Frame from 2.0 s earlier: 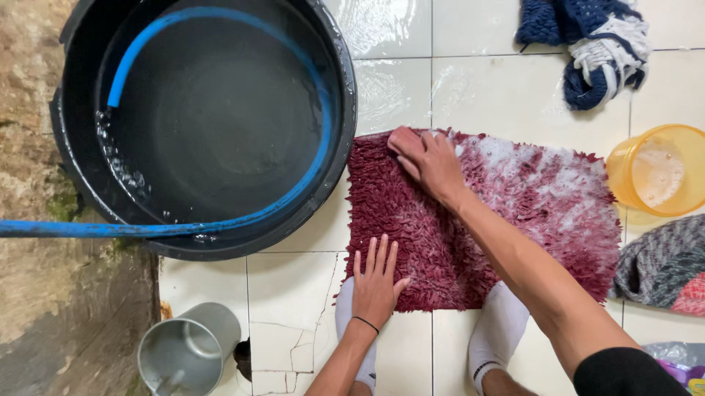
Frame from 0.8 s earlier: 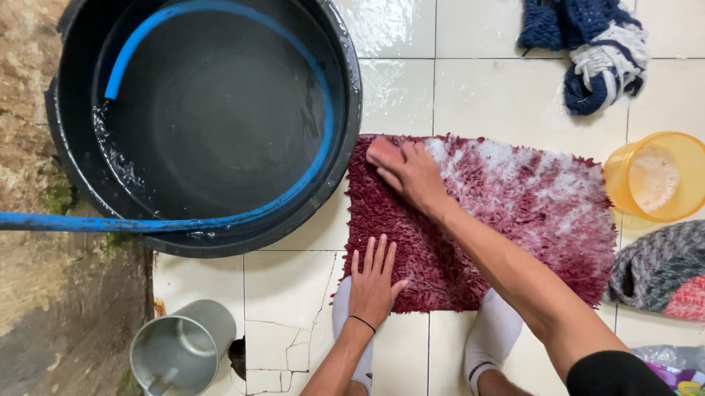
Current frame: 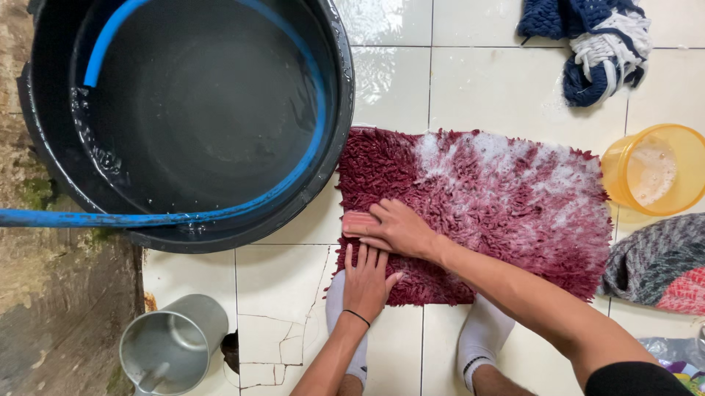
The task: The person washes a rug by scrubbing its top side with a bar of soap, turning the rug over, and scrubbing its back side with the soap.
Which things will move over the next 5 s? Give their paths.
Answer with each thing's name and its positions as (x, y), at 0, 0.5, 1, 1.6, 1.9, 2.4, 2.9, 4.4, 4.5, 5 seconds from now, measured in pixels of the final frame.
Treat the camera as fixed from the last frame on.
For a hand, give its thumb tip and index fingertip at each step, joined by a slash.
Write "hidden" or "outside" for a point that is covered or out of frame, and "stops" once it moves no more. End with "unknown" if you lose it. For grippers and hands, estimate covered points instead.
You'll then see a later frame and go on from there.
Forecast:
pink scrub brush with purple bristles: (362, 225) (373, 213) (419, 176) (395, 195) (397, 175) (367, 211) (355, 221) (507, 173) (601, 155) (651, 167)
left hand: (401, 275)/(383, 240) (401, 275)/(383, 239) (402, 275)/(386, 237) (402, 277)/(386, 237) (403, 288)/(384, 239) (405, 292)/(386, 240) (403, 287)/(383, 240) (402, 287)/(382, 238) stops
right hand: (364, 236)/(348, 221) (371, 224)/(361, 206) (409, 193)/(412, 181) (392, 213)/(381, 198) (395, 189)/(381, 177) (368, 227)/(349, 217) (356, 235)/(337, 226) (491, 185)/(508, 155) (583, 166)/(640, 148) (628, 172)/(664, 169)

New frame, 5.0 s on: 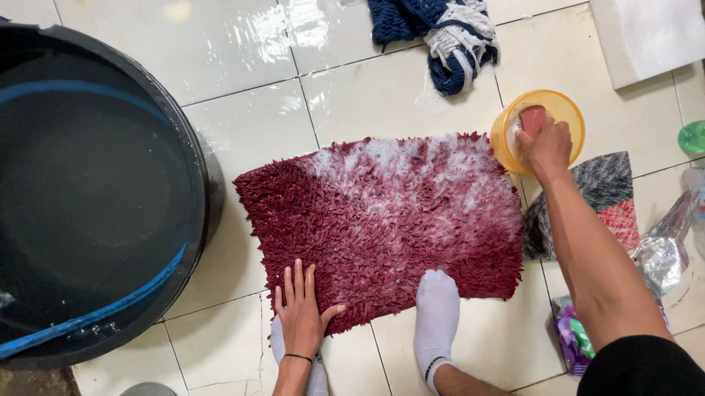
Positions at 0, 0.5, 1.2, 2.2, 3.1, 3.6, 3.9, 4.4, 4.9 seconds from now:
pink scrub brush with purple bristles: (534, 125) (538, 119) (307, 255) (298, 242) (300, 164) (289, 174) (293, 235) (308, 219) (311, 178)
left hand: (345, 307)/(309, 263) (344, 306)/(308, 266) (336, 306)/(327, 282) (341, 304)/(322, 273) (337, 298)/(319, 268) stops
right hand: (518, 135)/(545, 125) (549, 105)/(520, 106) (311, 270)/(292, 259) (301, 256)/(289, 242) (297, 181)/(288, 164) (290, 199)/(271, 189) (299, 248)/(279, 236) (308, 237)/(303, 218) (309, 195)/(300, 177)

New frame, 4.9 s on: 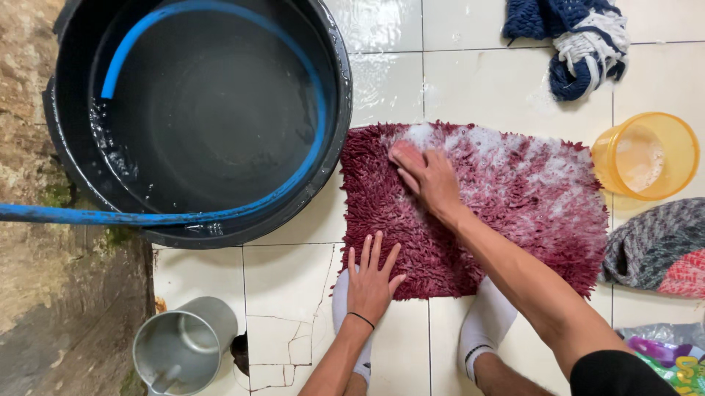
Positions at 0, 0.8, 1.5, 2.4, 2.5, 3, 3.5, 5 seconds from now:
pink scrub brush with purple bristles: (408, 157) (397, 224) (398, 212) (400, 171) (394, 203) (393, 169) (420, 170) (397, 216)
left hand: (406, 275)/(398, 242) (405, 273)/(397, 243) (404, 276)/(397, 242) (404, 276)/(396, 241) (404, 274)/(396, 240) (404, 278)/(397, 244) (402, 277)/(394, 242) (387, 295)/(385, 269)
right hand: (400, 173)/(397, 154) (400, 231)/(387, 218) (394, 223)/(380, 209) (396, 184)/(386, 164) (392, 216)/(378, 200) (389, 183)/(377, 164) (414, 186)/(406, 167) (397, 230)/(379, 219)

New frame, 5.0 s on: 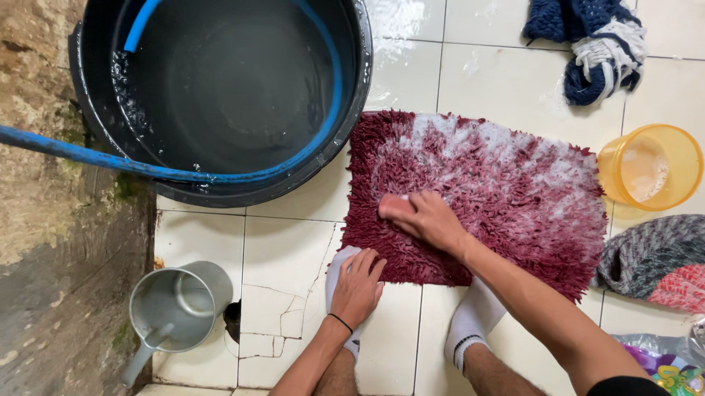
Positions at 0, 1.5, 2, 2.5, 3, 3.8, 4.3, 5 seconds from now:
pink scrub brush with purple bristles: (399, 209) (391, 260) (393, 269) (381, 226) (384, 203) (504, 185) (544, 195) (407, 231)
left hand: (382, 286)/(383, 261) (363, 277)/(366, 269) (359, 288)/(367, 267) (359, 284)/(366, 270) (359, 283)/(366, 274) (370, 275)/(370, 262) (393, 276)/(400, 242) (374, 266)/(367, 230)
right hand: (397, 223)/(380, 211) (391, 275)/(373, 261) (392, 287)/(378, 265) (381, 245)/(364, 228) (383, 217)/(369, 202) (489, 198)/(502, 171) (528, 206)/(550, 180) (407, 245)/(395, 225)

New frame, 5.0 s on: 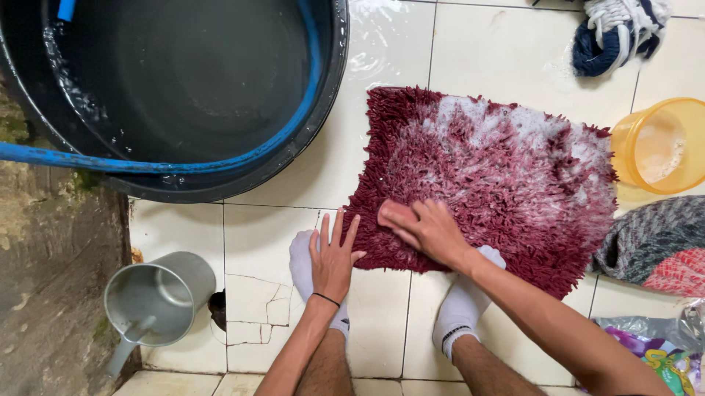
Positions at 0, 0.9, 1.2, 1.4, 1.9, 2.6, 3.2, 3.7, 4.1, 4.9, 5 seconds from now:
pink scrub brush with purple bristles: (398, 217) (369, 250) (385, 206) (369, 249) (371, 243) (397, 177) (384, 204) (385, 229) (372, 235) (377, 203) (372, 219)
left hand: (364, 253)/(356, 217) (364, 251)/(354, 206) (375, 257)/(355, 209) (370, 254)/(354, 207) (372, 259)/(355, 208) (376, 262)/(352, 211) (367, 251)/(355, 211) (366, 271)/(362, 252) (378, 285)/(377, 260) (375, 281)/(379, 252) (374, 281)/(379, 254)
right hand: (398, 231)/(385, 211) (369, 268)/(351, 250) (382, 222)/(370, 203) (369, 269)/(351, 251) (371, 261)/(353, 245) (388, 201)/(378, 183) (384, 221)/(371, 198) (383, 250)/(372, 226) (374, 250)/(357, 232) (376, 221)/(361, 202) (373, 236)/(360, 216)

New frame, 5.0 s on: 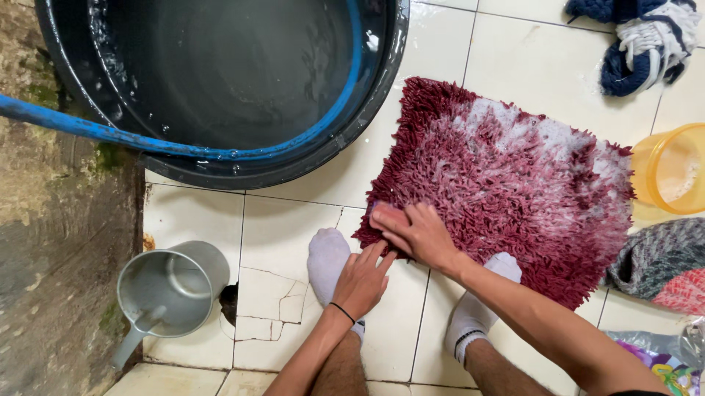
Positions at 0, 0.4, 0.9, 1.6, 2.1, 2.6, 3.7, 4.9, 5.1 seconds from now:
pink scrub brush with purple bristles: (389, 218) (417, 186) (432, 178) (417, 172) (428, 154) (411, 175) (418, 179) (424, 179) (421, 199)
left hand: (386, 280)/(393, 254) (386, 281)/(393, 254) (375, 281)/(396, 259) (400, 279)/(404, 260) (392, 277)/(400, 251) (393, 280)/(400, 255) (394, 278)/(402, 254) (395, 273)/(399, 262) (380, 262)/(382, 255)
right hand: (389, 235)/(378, 214) (409, 204)/(403, 180) (425, 194)/(420, 172) (409, 187)/(408, 164) (415, 176)/(407, 158) (402, 198)/(389, 184) (411, 193)/(400, 176) (418, 195)/(410, 174) (415, 218)/(407, 197)

